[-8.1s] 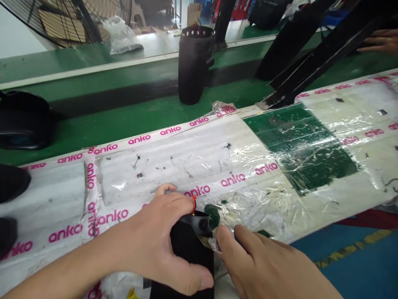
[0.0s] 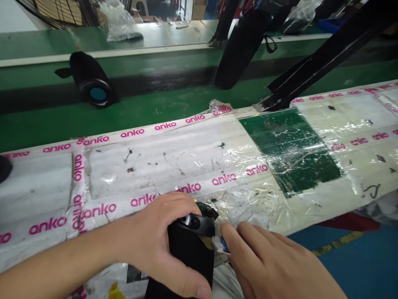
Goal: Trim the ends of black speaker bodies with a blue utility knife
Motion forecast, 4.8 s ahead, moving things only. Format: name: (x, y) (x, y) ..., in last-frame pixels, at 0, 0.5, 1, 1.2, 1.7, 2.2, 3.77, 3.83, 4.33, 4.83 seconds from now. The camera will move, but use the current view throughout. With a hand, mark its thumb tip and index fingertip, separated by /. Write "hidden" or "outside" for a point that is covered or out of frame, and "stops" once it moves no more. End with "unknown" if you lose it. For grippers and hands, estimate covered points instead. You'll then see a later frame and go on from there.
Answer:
blue utility knife: (222, 245) (224, 237) (226, 246) (228, 250) (222, 245) (224, 244) (230, 248) (233, 251) (259, 257) (224, 251)
black speaker body: (185, 257) (187, 273) (184, 279) (186, 276) (185, 271) (184, 271) (183, 272) (187, 273) (208, 264) (169, 276)
left hand: outside/(192, 241) (213, 287)/(189, 240) (212, 292)/(184, 241) (218, 296)/(188, 242) outside/(187, 242) outside/(187, 244) (193, 259)/(199, 202) (189, 273)/(193, 196) (219, 289)/(195, 227) (192, 264)/(166, 233)
right hand: (251, 256)/(217, 230) (260, 263)/(231, 251) unknown

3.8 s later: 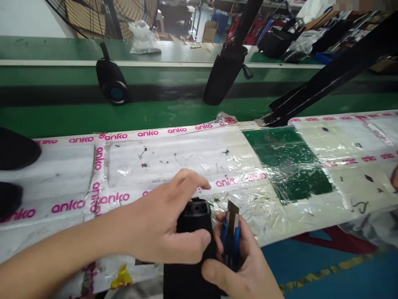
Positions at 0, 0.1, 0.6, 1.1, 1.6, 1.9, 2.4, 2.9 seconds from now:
blue utility knife: (231, 236) (234, 239) (256, 248) (226, 239) (208, 233) (208, 231) (231, 224) (211, 228)
black speaker body: (192, 251) (195, 252) (212, 249) (180, 251) (182, 242) (182, 239) (182, 249) (178, 247)
left hand: (201, 238)/(208, 194) (198, 250)/(204, 188) (224, 260)/(201, 217) (200, 244)/(178, 218) (193, 240)/(176, 213) (195, 240)/(178, 213) (191, 240)/(176, 213) (185, 246)/(171, 213)
right hand: (200, 261)/(211, 221) (211, 252)/(215, 220) (242, 238)/(237, 222) (219, 241)/(209, 221) (209, 237)/(202, 216) (223, 237)/(206, 220) (229, 224)/(218, 220) (219, 229)/(207, 222)

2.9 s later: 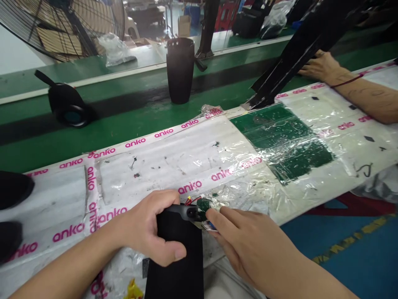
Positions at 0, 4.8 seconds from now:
black speaker body: (177, 253) (63, 120)
black speaker body: (180, 71) (194, 239)
left hand: (184, 251)/(167, 219) (192, 240)/(181, 189)

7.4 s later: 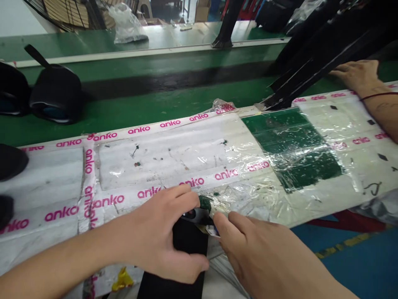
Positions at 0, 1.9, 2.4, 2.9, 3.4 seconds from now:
blue utility knife: (213, 231) hidden (204, 237) (207, 231) (207, 237)
black speaker body: (179, 256) (167, 266) (169, 260) (168, 255) (169, 257)
left hand: (199, 255)/(185, 226) (185, 286)/(174, 230) (187, 285)/(174, 228) (186, 276)/(171, 227) (186, 278)/(175, 229)

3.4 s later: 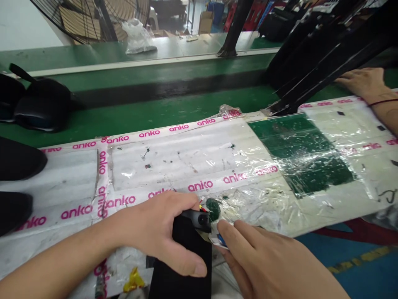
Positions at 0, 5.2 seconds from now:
blue utility knife: (220, 239) (289, 32)
black speaker body: (184, 256) (114, 100)
right hand: (236, 246)/(218, 236) (278, 26)/(284, 25)

